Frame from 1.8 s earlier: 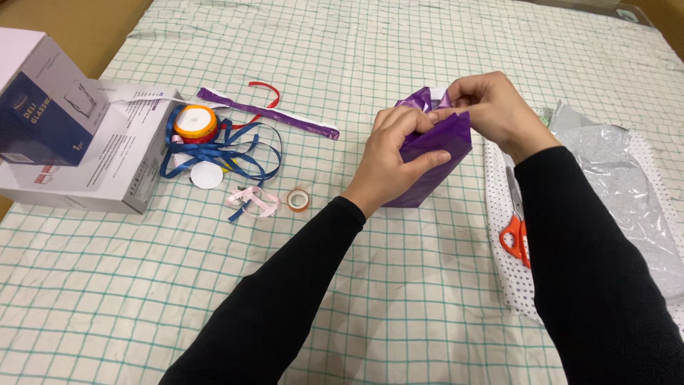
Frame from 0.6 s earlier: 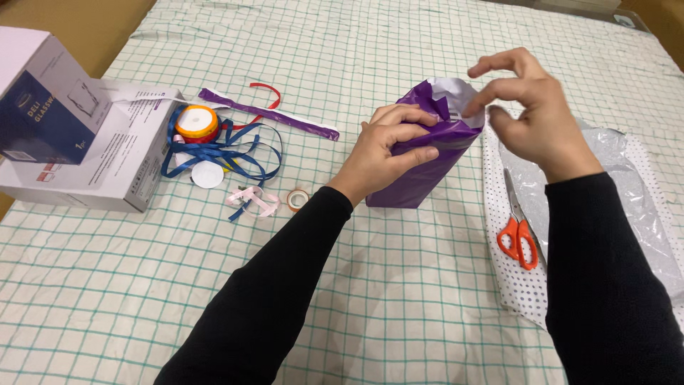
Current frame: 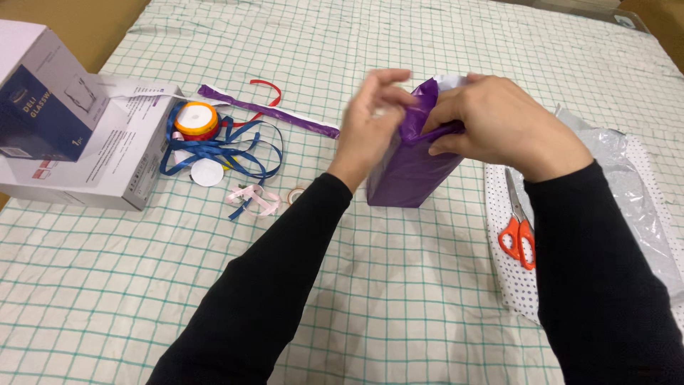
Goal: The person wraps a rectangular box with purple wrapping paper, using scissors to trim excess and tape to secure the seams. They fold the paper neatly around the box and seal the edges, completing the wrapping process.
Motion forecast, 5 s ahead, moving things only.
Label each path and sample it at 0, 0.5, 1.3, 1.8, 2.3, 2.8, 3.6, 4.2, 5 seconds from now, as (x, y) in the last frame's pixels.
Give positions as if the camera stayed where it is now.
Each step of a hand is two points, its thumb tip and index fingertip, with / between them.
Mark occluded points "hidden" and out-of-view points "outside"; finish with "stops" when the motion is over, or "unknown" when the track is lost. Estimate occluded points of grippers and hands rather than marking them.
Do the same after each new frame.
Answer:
left hand: (405, 114)/(406, 74) (425, 101)/(418, 106) (422, 72)/(417, 63) (442, 158)/(401, 79) (441, 166)/(386, 75) (438, 165)/(385, 78) (440, 166)/(381, 66) (473, 158)/(424, 95) (426, 74)/(414, 73)
right hand: (435, 152)/(431, 131) (433, 146)/(427, 141) (426, 143)/(429, 120) (446, 106)/(453, 82) (437, 124)/(451, 71) (430, 102)/(451, 56) (486, 51)/(501, 5) (480, 81)/(462, 91) (489, 82)/(463, 88)

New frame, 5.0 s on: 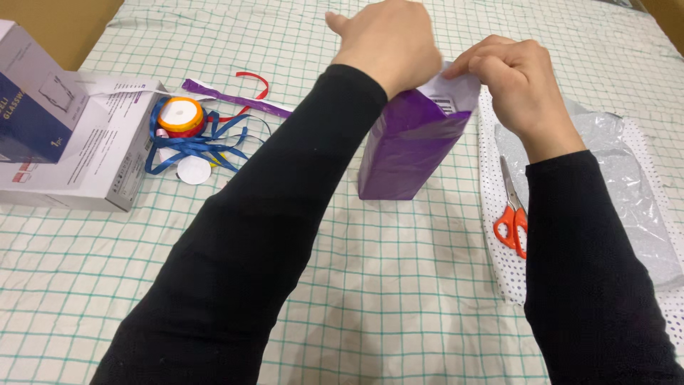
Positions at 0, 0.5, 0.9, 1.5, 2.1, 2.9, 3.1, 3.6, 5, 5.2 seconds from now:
box wrapped in purple paper: (414, 137) (413, 138) (411, 138) (411, 136) (418, 131) (416, 134) (416, 133) (417, 133) (413, 112) (414, 110)
left hand: (418, 62)/(405, 61) (403, 58)/(407, 36) (410, 61)/(429, 73) (382, 70)/(394, 76) (430, 129)/(383, 58) (416, 109)/(392, 79) (416, 111)/(390, 77) (417, 106)/(389, 72) (419, 85)/(380, 43) (416, 79)/(376, 46)
right hand: (481, 68)/(455, 75) (480, 70)/(457, 78) (476, 72)/(454, 82) (479, 72)/(457, 79) (431, 131)/(471, 62) (448, 108)/(464, 63) (469, 99)/(450, 87) (472, 90)/(467, 78) (455, 69)/(467, 68) (461, 63)/(472, 64)

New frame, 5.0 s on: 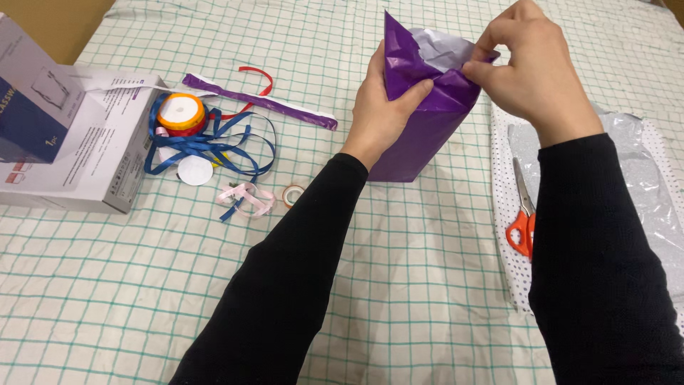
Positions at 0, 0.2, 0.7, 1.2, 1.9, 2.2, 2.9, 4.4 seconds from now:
box wrapped in purple paper: (421, 112) (422, 110) (425, 109) (421, 111) (421, 112) (424, 112) (420, 114) (411, 127)
left hand: (428, 84)/(387, 39) (425, 78)/(382, 42) (424, 72)/(386, 43) (422, 68)/(411, 74) (408, 56)/(383, 53) (393, 69)/(382, 36) (401, 65)/(407, 31) (400, 77)/(378, 26)
right hand: (466, 67)/(479, 65) (473, 61)/(484, 61) (450, 85)/(485, 50) (458, 72)/(465, 69) (459, 65)/(469, 74) (456, 65)/(465, 79) (446, 66)/(454, 33) (436, 95)/(423, 95)

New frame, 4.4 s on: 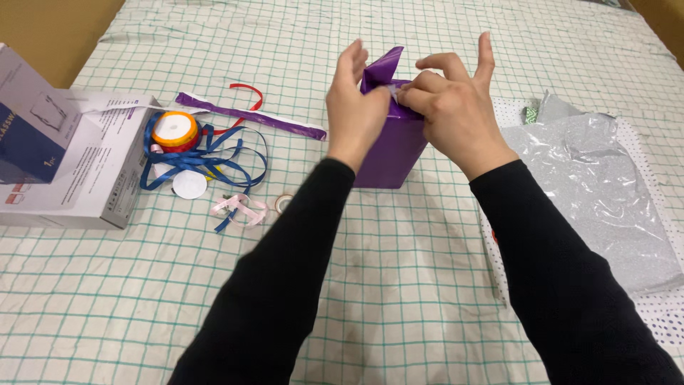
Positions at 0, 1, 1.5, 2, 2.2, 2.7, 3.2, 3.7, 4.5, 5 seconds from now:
box wrapped in purple paper: (395, 133) (405, 129) (414, 137) (411, 138) (409, 139) (406, 138) (404, 136) (402, 135) (396, 132) (392, 138)
left hand: (382, 86)/(359, 40) (397, 91)/(350, 20) (422, 96)/(418, 110) (417, 102)/(416, 111) (419, 101)/(420, 109) (422, 104)/(420, 115) (418, 107)/(418, 116) (417, 106)/(419, 116) (416, 122)/(419, 117) (374, 92)/(367, 87)
right hand: (417, 102)/(404, 102) (458, 77)/(431, 68) (439, 90)/(440, 75) (454, 83)/(451, 75) (458, 83)/(453, 75) (430, 79)/(444, 97) (434, 86)/(447, 87) (443, 70)/(467, 74) (402, 88)/(400, 90) (399, 97)/(394, 99)

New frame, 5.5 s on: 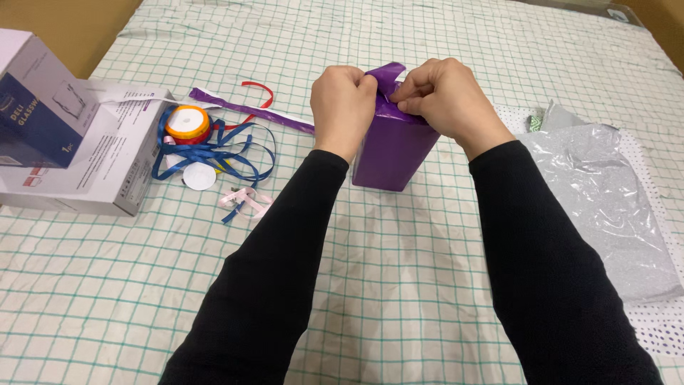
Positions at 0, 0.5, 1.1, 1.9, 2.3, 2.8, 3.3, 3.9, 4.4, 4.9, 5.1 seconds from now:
box wrapped in purple paper: (395, 137) (395, 139) (399, 138) (400, 137) (402, 137) (402, 137) (409, 137) (407, 138) (411, 138) (417, 133) (414, 132)
left hand: (367, 80)/(369, 97) (384, 59)/(383, 70) (382, 79)/(377, 68) (370, 80)/(353, 56) (376, 96)/(338, 54) (383, 96)/(374, 88) (386, 95)/(371, 75) (393, 99)/(386, 74) (406, 106)/(389, 73) (408, 107)/(402, 81) (408, 110)/(403, 87)
right hand: (402, 103)/(397, 101) (402, 105)/(398, 101) (402, 106)/(405, 99) (396, 104)/(392, 97) (396, 86)/(396, 66) (391, 85)/(393, 79) (397, 83)/(395, 83) (401, 81)/(407, 75) (413, 73)/(409, 62) (447, 85)/(454, 98) (437, 91)/(446, 92)

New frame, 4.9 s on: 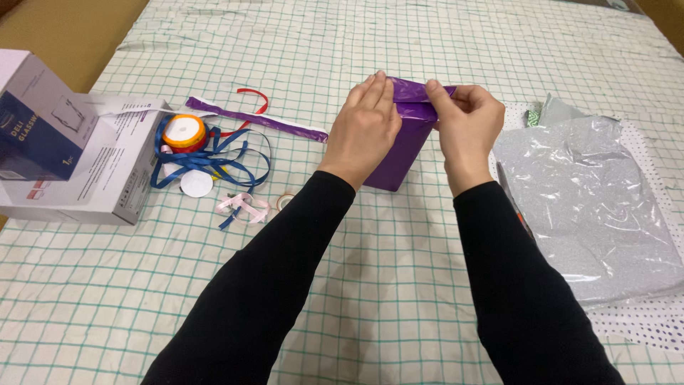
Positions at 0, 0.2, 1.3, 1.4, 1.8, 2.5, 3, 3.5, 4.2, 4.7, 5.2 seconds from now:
box wrapped in purple paper: (406, 133) (403, 132) (396, 125) (395, 124) (388, 130) (391, 128) (391, 127) (394, 133) (389, 134) stops
left hand: (397, 107)/(389, 81) (395, 110)/(390, 87) (419, 140)/(411, 99) (419, 140)/(410, 100) (418, 144)/(412, 107) (416, 148)/(413, 103) (416, 149)/(417, 102) (381, 93)/(352, 72) (362, 76)/(364, 84) (350, 77)/(365, 79) (364, 100)/(359, 74)
right hand: (433, 83)/(442, 96) (424, 90)/(434, 90) (440, 102)/(447, 76) (423, 78)/(436, 65) (367, 88)/(384, 94) (386, 77)/(378, 79) (383, 83)/(378, 86) (390, 70)/(372, 62) (377, 78)/(377, 84) (377, 73)/(376, 82) (375, 74)/(371, 73)

